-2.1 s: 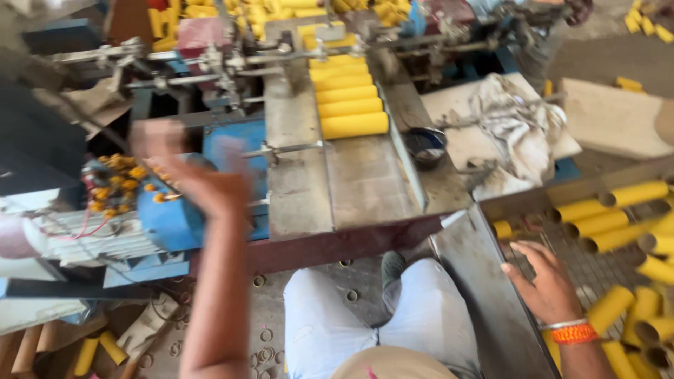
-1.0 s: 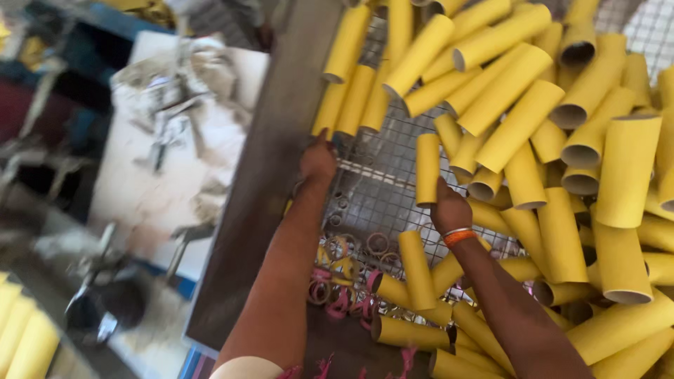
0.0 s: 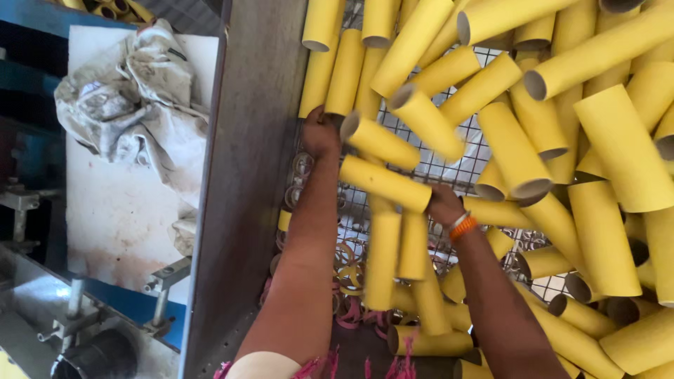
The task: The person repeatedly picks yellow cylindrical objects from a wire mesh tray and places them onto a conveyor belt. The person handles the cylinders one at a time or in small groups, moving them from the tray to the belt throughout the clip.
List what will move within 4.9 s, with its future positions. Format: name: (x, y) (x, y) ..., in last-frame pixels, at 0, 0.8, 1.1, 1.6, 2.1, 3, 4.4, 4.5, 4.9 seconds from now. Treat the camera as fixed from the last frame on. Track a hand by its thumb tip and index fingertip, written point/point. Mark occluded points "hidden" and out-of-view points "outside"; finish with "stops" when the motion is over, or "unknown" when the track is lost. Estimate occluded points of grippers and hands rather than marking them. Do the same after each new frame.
pair of yellow cardboard tubes: (333, 76) (196, 361) outside outside outside hidden hidden hidden hidden
pair of yellow cardboard tubes: (388, 187) (340, 251) (204, 374) (128, 376) outside hidden hidden hidden hidden
pair of yellow cardboard tubes: hidden hidden hidden hidden hidden (441, 301) (486, 279) (459, 275) outside
pair of yellow cardboard tubes: hidden hidden hidden hidden hidden (611, 215) outside outside (388, 242)
left hand: (328, 114)/(322, 106) outside/(144, 377) outside outside outside (422, 328)/(431, 301) (451, 273)/(462, 267) (406, 295)/(422, 280) outside
right hand: (415, 197)/(417, 202) (361, 311)/(337, 299) outside outside outside (613, 272)/(622, 245) outside outside (441, 253)/(437, 252)

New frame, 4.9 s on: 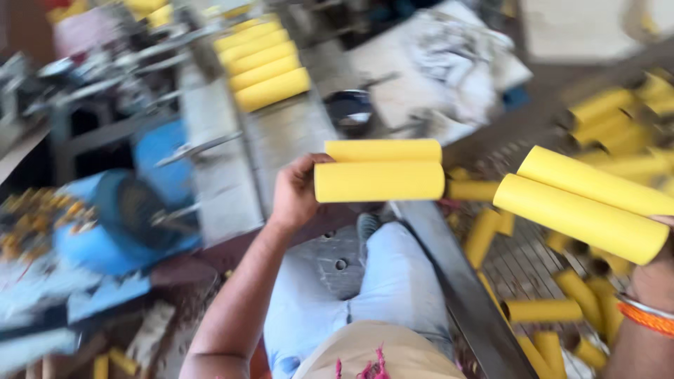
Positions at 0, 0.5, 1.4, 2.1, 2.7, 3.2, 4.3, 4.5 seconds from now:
pair of yellow cardboard tubes: (380, 172) (283, 104) (278, 87) (278, 87) (278, 87) hidden hidden hidden
pair of yellow cardboard tubes: (590, 203) (322, 151) (270, 117) stops
pair of yellow cardboard tubes: hidden hidden hidden (472, 206) (521, 179) (531, 206) (274, 142) (283, 128)
pair of yellow cardboard tubes: hidden hidden hidden hidden hidden (551, 257) (428, 150) (399, 161)
left hand: (326, 178)/(330, 168) (237, 111)/(239, 105) (274, 115)/(280, 101) (458, 218)/(455, 192) (499, 178)/(492, 177) (515, 190)/(517, 184) (231, 153)/(232, 145) (244, 135)/(246, 129)
right hand: (629, 229)/(627, 225) (337, 125)/(329, 113) (522, 206)/(521, 191) (471, 257)/(477, 247) (583, 208)/(590, 186) (568, 263)/(583, 247) (478, 132)/(493, 108) (440, 141)/(450, 118)

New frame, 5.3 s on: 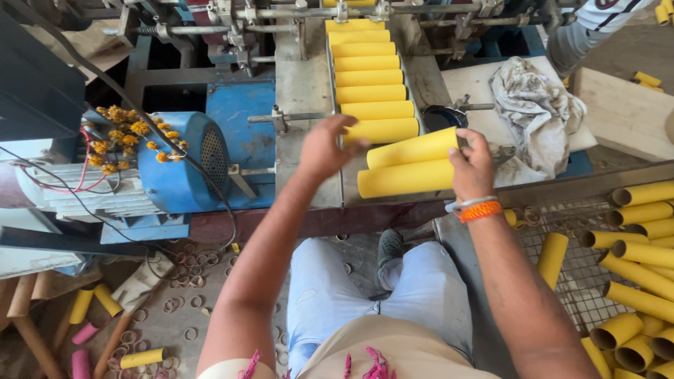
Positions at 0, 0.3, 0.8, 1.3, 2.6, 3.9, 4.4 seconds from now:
pair of yellow cardboard tubes: (411, 165) (399, 168) (407, 133) (407, 133) (407, 133) (407, 133) hidden
pair of yellow cardboard tubes: hidden hidden (564, 268) (534, 271) (646, 243) (381, 141) (381, 141)
pair of yellow cardboard tubes: hidden hidden hidden hidden hidden (528, 378) outside
left hand: (366, 144)/(353, 123) (381, 197)/(382, 159) (478, 228)/(489, 203) (557, 278)/(553, 269) (562, 274)/(584, 223) (502, 248)/(520, 219) (566, 332)/(576, 313)
right hand: (449, 151)/(456, 132) (427, 158)/(431, 145) (562, 288)/(567, 281) (530, 302)/(541, 288) outside (576, 329)/(579, 321) (493, 350)/(496, 336)

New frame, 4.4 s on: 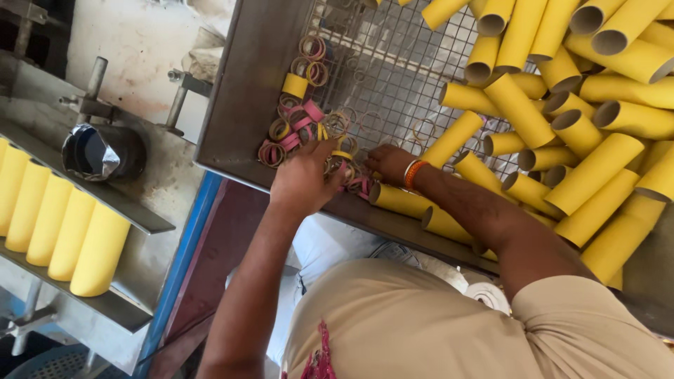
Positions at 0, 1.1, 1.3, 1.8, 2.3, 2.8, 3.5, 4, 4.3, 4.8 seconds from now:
pair of yellow cardboard tubes: (403, 200) (209, 135) (103, 238) (117, 235) (65, 238) stops
pair of yellow cardboard tubes: hidden hidden hidden hidden hidden (462, 129) (378, 127) (237, 123) (120, 242) (129, 243)
left hand: (343, 169)/(335, 140) (228, 259)/(173, 245) (173, 283)/(96, 285) (151, 265)/(96, 260) (255, 215)/(211, 184) (364, 181)/(354, 155) (347, 183)/(334, 168) (258, 238)/(194, 211) (158, 277)/(83, 277) (155, 280)/(95, 275)
right hand: (376, 178)/(367, 166) (261, 90)/(241, 46) (129, 170)/(92, 145) (132, 200)/(112, 183) (410, 132)/(410, 113) (463, 135)/(475, 116) (433, 111)/(430, 111) (283, 79)/(270, 60) (101, 228)/(69, 216) (195, 169)/(184, 153)

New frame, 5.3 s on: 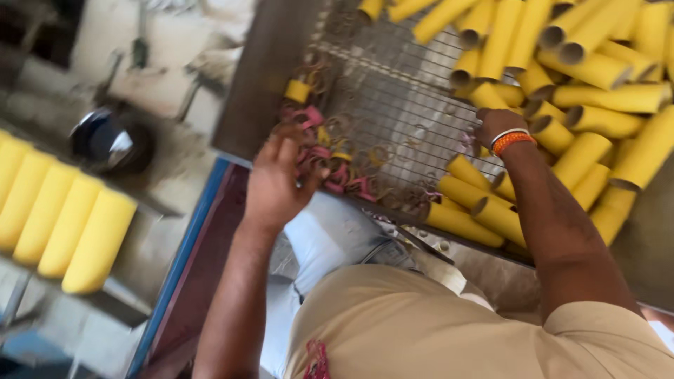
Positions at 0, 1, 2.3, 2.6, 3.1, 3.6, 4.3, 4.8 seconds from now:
pair of yellow cardboard tubes: (490, 101) (499, 69) (147, 206) (126, 204) (73, 210) stops
pair of yellow cardboard tubes: hidden hidden hidden hidden outside outside (372, 105) (135, 209)
left hand: (321, 173)/(307, 141) (392, 158)/(386, 139) (167, 248)/(112, 236) (161, 237)/(106, 216) (380, 162)/(377, 135) (379, 159)/(372, 151) (351, 168)/(337, 143) (206, 222)/(142, 200)
right hand: (475, 133)/(481, 120) (511, 61)/(532, 53) (173, 164)/(149, 162) (361, 122)/(356, 107) (433, 119)/(438, 97) (468, 37)/(484, 9) (402, 80)/(403, 70) (168, 145)/(146, 118)

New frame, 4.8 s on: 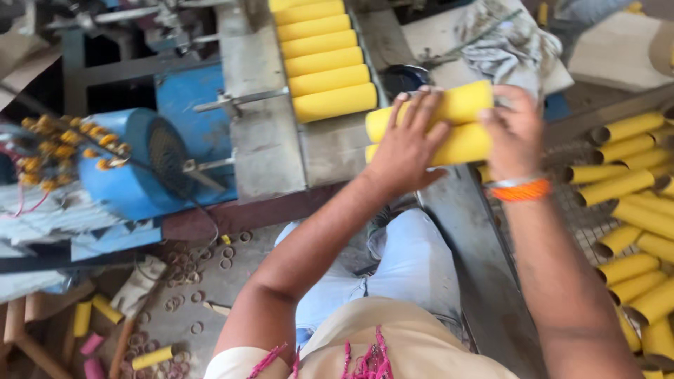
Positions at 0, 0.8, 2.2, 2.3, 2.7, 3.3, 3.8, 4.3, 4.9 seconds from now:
pair of yellow cardboard tubes: (432, 125) (316, 96) (316, 96) (316, 96) (316, 96) (316, 96) (316, 96) hidden hidden
pair of yellow cardboard tubes: hidden hidden (564, 249) (535, 250) (545, 232) (353, 142) (331, 134) (313, 115) (313, 115)
left hand: (442, 174)/(444, 126) (383, 146)/(390, 111) (544, 271)/(545, 252) (541, 270)/(545, 249) (523, 259)/(544, 224) (341, 179)/(339, 149) (338, 177)/(331, 133) (551, 311)/(576, 287) (555, 326)/(566, 310)
right hand: (483, 117)/(495, 94) (522, 236)/(525, 230) (585, 267)/(605, 275) (555, 267)/(570, 270) (586, 244)/(599, 243) (378, 132)/(384, 111) (526, 172)/(544, 159) (571, 367)/(573, 357) (658, 351)/(666, 349)

